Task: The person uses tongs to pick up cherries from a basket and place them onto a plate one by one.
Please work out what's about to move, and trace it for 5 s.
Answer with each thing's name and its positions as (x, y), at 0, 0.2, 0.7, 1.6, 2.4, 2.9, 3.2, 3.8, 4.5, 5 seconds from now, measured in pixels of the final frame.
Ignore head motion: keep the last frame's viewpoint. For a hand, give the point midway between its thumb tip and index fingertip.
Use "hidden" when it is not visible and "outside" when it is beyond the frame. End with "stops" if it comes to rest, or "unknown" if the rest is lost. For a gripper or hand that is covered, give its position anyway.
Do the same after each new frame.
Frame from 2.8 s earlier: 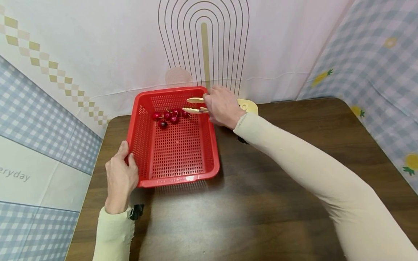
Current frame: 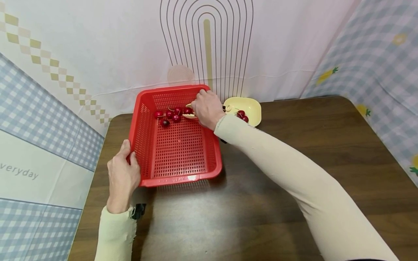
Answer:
pale yellow tongs: (193, 112) (193, 113) (194, 111) (199, 109) (205, 107) (207, 109) (209, 110) (217, 109) (223, 109) (229, 110)
red cherry: (187, 111) (188, 111) (187, 110) (190, 108) (191, 106) (191, 107) (191, 108) (196, 107) (199, 105) (203, 104)
right hand: (202, 110) (201, 110) (203, 110) (208, 109) (214, 109) (214, 108) (216, 109) (222, 108) (228, 109) (233, 110)

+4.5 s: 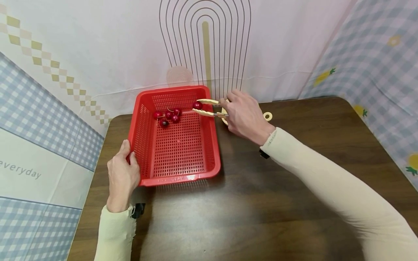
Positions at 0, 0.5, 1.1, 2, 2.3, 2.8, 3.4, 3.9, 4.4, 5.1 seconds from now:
pale yellow tongs: (221, 109) (227, 110) (235, 110) (251, 112) (256, 117) (258, 120) (258, 119) (258, 117) (256, 114) (251, 109)
red cherry: (197, 106) (202, 105) (208, 103) (224, 104) (229, 108) (232, 112) (233, 119) (231, 116) stops
right hand: (226, 109) (231, 110) (239, 111) (254, 113) (258, 117) (261, 121) (262, 121) (261, 118) (259, 114) (255, 109)

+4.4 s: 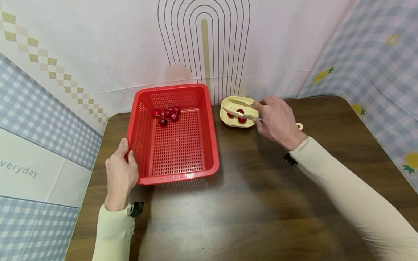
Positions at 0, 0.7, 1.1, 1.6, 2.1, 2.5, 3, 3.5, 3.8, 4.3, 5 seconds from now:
pale yellow tongs: (255, 113) (250, 107) (246, 105) (241, 103) (235, 103) (232, 103) (227, 104) (222, 105) (219, 105) (214, 105) (207, 108)
right hand: (258, 112) (254, 107) (249, 104) (243, 103) (238, 102) (235, 103) (229, 104) (226, 105) (224, 104) (219, 103) (211, 105)

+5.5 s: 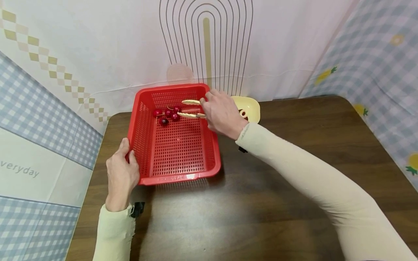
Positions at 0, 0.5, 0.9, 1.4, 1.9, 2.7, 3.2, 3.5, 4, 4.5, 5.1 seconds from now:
pale yellow tongs: (202, 110) (197, 112) (192, 115) (187, 118) (182, 120) (177, 121) (174, 122) (173, 123) (173, 122) (173, 121) (178, 119)
right hand: (207, 109) (201, 112) (198, 113) (195, 117) (191, 121) (185, 119) (184, 120) (182, 120) (182, 119) (182, 118) (186, 118)

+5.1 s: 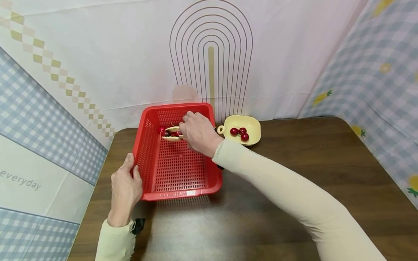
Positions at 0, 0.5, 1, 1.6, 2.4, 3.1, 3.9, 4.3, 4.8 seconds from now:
pale yellow tongs: (182, 134) (187, 133) (194, 133) (203, 130) (217, 130) (225, 131) (235, 131) (244, 132) (253, 134)
dark red cherry: (167, 134) (171, 133) (175, 131) (182, 128) (193, 127) (200, 127) (207, 124) (214, 123) (221, 124)
right hand: (190, 133) (196, 133) (199, 130) (209, 131) (221, 131) (228, 132) (238, 132) (244, 133) (252, 134)

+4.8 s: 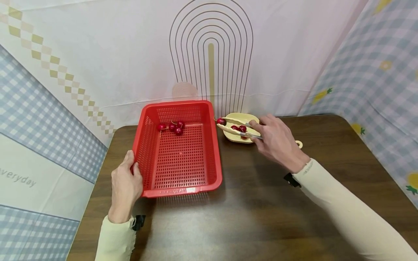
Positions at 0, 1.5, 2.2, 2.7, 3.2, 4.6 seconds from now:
pale yellow tongs: (253, 132) (263, 140) (262, 137) (260, 133) (256, 128) (242, 122)
dark red cherry: (221, 122) (232, 136) stops
right hand: (253, 132) (262, 139) (262, 136) (259, 132) (256, 127) (243, 122)

